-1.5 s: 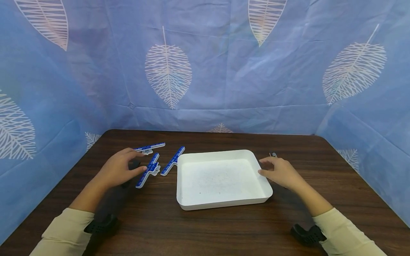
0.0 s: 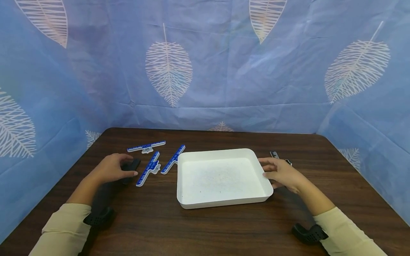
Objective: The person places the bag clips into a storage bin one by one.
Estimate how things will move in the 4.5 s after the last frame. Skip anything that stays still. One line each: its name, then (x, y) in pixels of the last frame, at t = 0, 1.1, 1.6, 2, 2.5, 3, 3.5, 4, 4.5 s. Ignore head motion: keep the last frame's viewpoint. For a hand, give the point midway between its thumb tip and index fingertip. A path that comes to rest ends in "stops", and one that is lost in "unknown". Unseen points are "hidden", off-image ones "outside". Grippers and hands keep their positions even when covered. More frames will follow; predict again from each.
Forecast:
black bag clip: (131, 167) (132, 166) (138, 164) (145, 164) (150, 163) (157, 162) (166, 161) (176, 160) (181, 162)
left hand: (140, 166) (141, 168) (147, 166) (152, 167) (159, 165) (165, 164) (174, 164) (183, 162) (189, 164)

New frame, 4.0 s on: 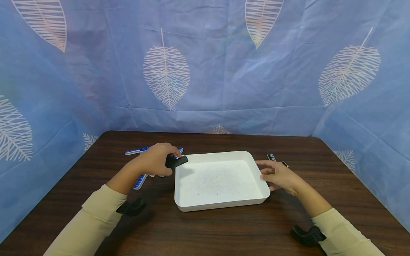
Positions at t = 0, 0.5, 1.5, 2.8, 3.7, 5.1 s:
black bag clip: (174, 162) (179, 163) (193, 164) (210, 161) (209, 170) (207, 172)
left hand: (180, 164) (186, 166) (200, 167) (215, 163) (216, 172) (218, 167)

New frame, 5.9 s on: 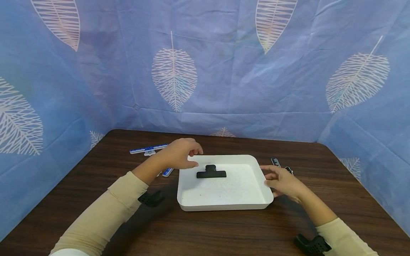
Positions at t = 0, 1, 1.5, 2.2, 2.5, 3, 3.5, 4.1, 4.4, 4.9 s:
left hand: (204, 161) (181, 162) (171, 164) (164, 166) (162, 169) (161, 172) (161, 171) (159, 173) (160, 172) (163, 169)

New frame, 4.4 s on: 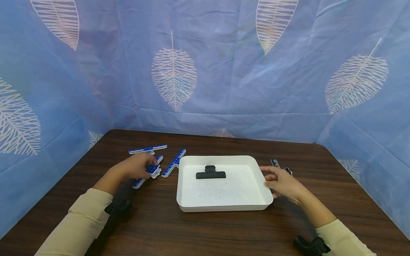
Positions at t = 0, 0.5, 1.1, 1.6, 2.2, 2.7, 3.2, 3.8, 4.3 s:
blue and white bag clip: (151, 170) (152, 168) (156, 167) (160, 166) (168, 165) (174, 164) (181, 165) (188, 167) (197, 169)
left hand: (159, 172) (162, 170) (166, 168) (170, 167) (179, 167) (185, 167) (190, 169) (197, 172) (205, 173)

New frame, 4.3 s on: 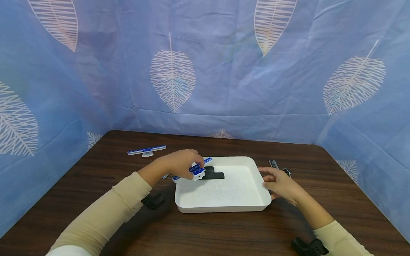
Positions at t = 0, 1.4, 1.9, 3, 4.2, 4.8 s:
blue and white bag clip: (195, 170) (216, 174) (218, 178) stops
left hand: (203, 174) (222, 180) (225, 184) (224, 181) (215, 164) (203, 159)

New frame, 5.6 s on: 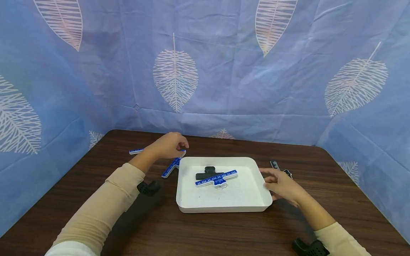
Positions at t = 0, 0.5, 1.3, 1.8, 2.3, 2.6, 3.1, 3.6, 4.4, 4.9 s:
blue and white bag clip: (174, 164) (174, 164) (176, 162) (173, 162) (172, 161) (170, 159) (165, 157) (162, 157) (167, 157) (173, 158)
left hand: (190, 152) (185, 159) (185, 164) (181, 164) (180, 163) (177, 162) (173, 159) (171, 160) (176, 160) (181, 161)

